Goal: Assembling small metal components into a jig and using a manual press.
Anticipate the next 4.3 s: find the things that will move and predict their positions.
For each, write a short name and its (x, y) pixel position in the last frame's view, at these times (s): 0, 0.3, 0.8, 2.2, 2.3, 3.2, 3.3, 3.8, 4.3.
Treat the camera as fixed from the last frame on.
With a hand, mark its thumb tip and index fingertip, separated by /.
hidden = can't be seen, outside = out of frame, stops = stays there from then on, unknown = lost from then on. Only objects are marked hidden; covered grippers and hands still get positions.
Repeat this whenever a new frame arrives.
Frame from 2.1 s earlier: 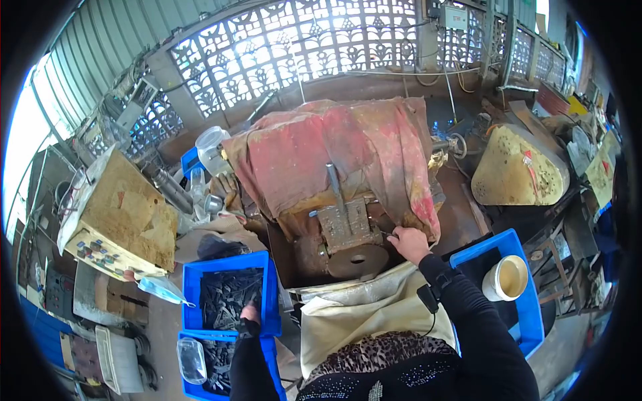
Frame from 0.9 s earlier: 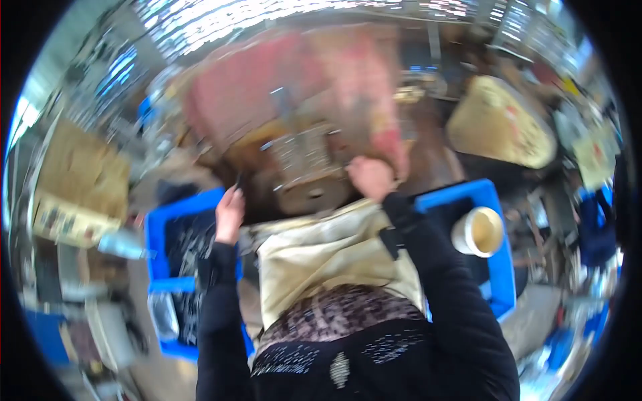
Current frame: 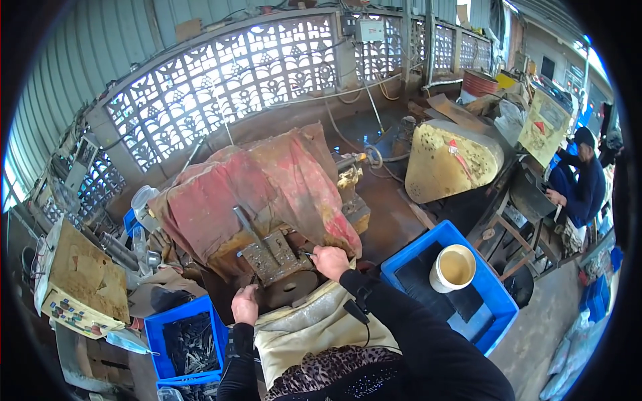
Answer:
bunch of dark flat metal strips: (307, 254) (308, 254) (308, 253) hidden hidden (279, 217) (247, 196) (230, 204) (230, 203)

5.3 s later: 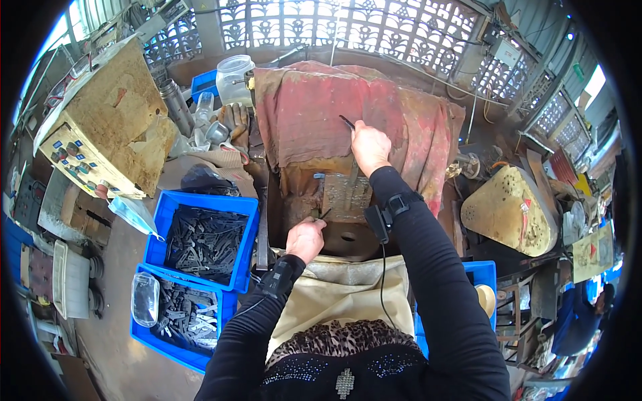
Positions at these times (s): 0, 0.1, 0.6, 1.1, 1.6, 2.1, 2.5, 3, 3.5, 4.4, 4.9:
hinged metal jig with lever handle: (347, 192) (347, 193) (349, 194) (347, 196) (348, 200) (356, 233) (361, 240) (369, 250) (369, 250) (365, 240) (362, 238)
bunch of dark flat metal strips: (348, 123) (347, 124) (349, 121) (349, 120) (354, 124) (358, 280) (350, 298) (386, 225) (396, 223) (364, 289) (352, 302)
dark flat metal strip: (324, 213) (324, 213) (324, 212) (323, 212) (322, 210) (324, 193) (317, 205) (351, 216) (346, 221) (334, 198) (334, 204)
dark flat metal strip: hidden hidden hidden hidden hidden hidden hidden hidden (349, 224) (342, 209) (339, 216)
dark flat metal strip: hidden hidden hidden hidden hidden (341, 212) (336, 216) (363, 222) hidden hidden hidden
right hand: (353, 132)/(360, 133) (353, 132)/(360, 133) (354, 130)/(361, 132) (355, 129)/(360, 132) (356, 134)/(364, 133) (362, 279)/(362, 272) (355, 297)/(356, 291) (377, 220)/(374, 220) (388, 233)/(386, 228) (359, 300)/(356, 273) (354, 300)/(354, 289)

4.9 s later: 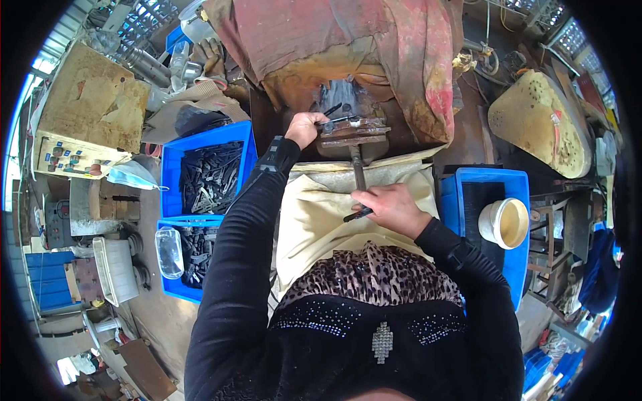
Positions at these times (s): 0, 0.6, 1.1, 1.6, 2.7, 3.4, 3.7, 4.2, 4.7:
hinged metal jig with lever handle: (354, 136) (352, 137) (323, 116) (327, 97) (339, 101) stops
bunch of dark flat metal strips: (358, 215) (357, 216) (349, 132) (330, 24) (390, 117) (382, 117) (393, 108) (406, 103) (404, 101)
dark flat metal strip: (332, 109) (340, 111) (293, 97) (307, 102) (309, 116) (302, 113) stops
left hand: (316, 130)/(328, 122) (319, 128)/(330, 124) (294, 129)/(302, 107) (299, 142)/(305, 112) (302, 138)/(310, 121) (297, 136)/(304, 119) stops
right hand: (360, 212)/(358, 199) (357, 210)/(360, 199) (347, 133)/(348, 113) (324, 37)/(336, 27) (393, 122)/(397, 121) (389, 125)/(392, 122) (391, 118)/(390, 122) (403, 108)/(399, 109) (404, 106)/(399, 111)

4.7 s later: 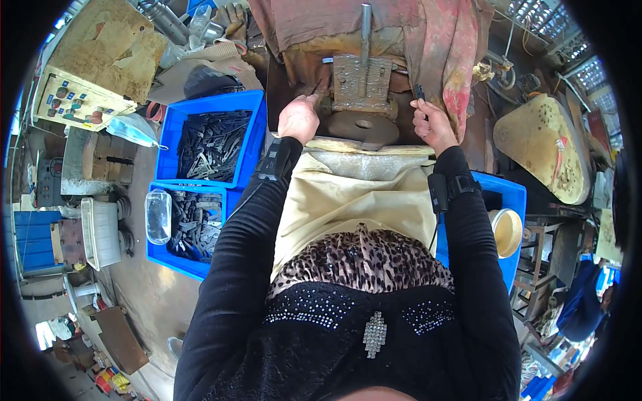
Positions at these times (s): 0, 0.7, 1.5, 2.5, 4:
bunch of dark flat metal strips: (420, 95) (426, 95) (431, 92) (402, 73) outside
dark flat metal strip: (317, 88) (317, 88) (319, 89) (349, 61) (330, 82)
left hand: (309, 109)/(318, 96) (309, 109)/(317, 96) (310, 110)/(318, 98) (314, 49)/(344, 44) (329, 115)/(333, 93)
right hand: (420, 100)/(414, 104) (426, 97)/(419, 103) (431, 95)/(425, 102) (402, 80)/(393, 88) (364, 5)/(372, 2)

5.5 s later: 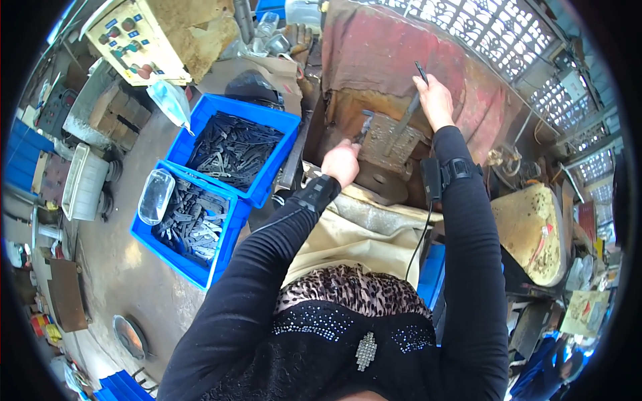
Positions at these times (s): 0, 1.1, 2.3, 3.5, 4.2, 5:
hinged metal jig with lever handle: (391, 140) (387, 144) (379, 180) stops
bunch of dark flat metal strips: (421, 73) (419, 124) (420, 180) (393, 144) (370, 130) (401, 163)
dark flat metal strip: (361, 137) (355, 113) hidden (374, 126) (347, 129) (361, 150)
left hand: (352, 156)/(356, 150) (343, 140)/(353, 129) (390, 182)/(386, 181) (373, 150)/(375, 142) (351, 154)/(349, 146) (343, 153)/(354, 141)
right hand: (416, 78)/(422, 81) (413, 132)/(415, 132) (414, 184)/(411, 178) (384, 156)/(385, 155) (373, 140)/(378, 138) (398, 172)/(399, 171)

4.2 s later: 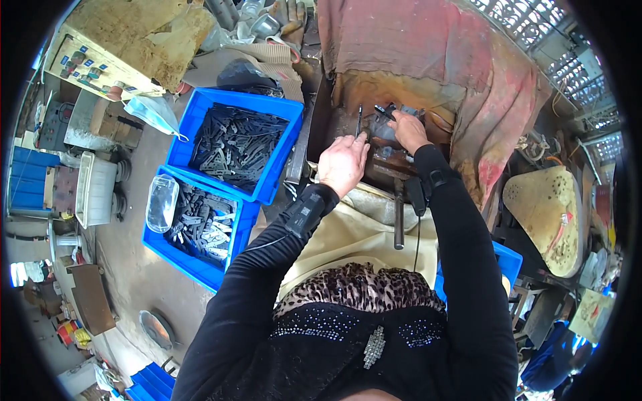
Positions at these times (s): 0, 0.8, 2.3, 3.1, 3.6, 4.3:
hinged metal jig with lever handle: (395, 165) (395, 165) (395, 165) (414, 131) (415, 129) (432, 136)
bunch of dark flat metal strips: (386, 112) (423, 154) (448, 182) (462, 161) (457, 164) (439, 148)
dark flat metal strip: (359, 121) (376, 143) (402, 151) hidden hidden hidden
left hand: (366, 147)/(363, 137) (356, 143)/(368, 129) (388, 212)/(415, 208) (441, 100)/(430, 86) (433, 78)/(425, 66) (431, 148)/(436, 166)
right hand: (389, 124)/(395, 121) (419, 165)/(420, 163) (437, 189)/(437, 187) (454, 171)/(452, 168) (451, 177)/(450, 176) (431, 159)/(425, 157)

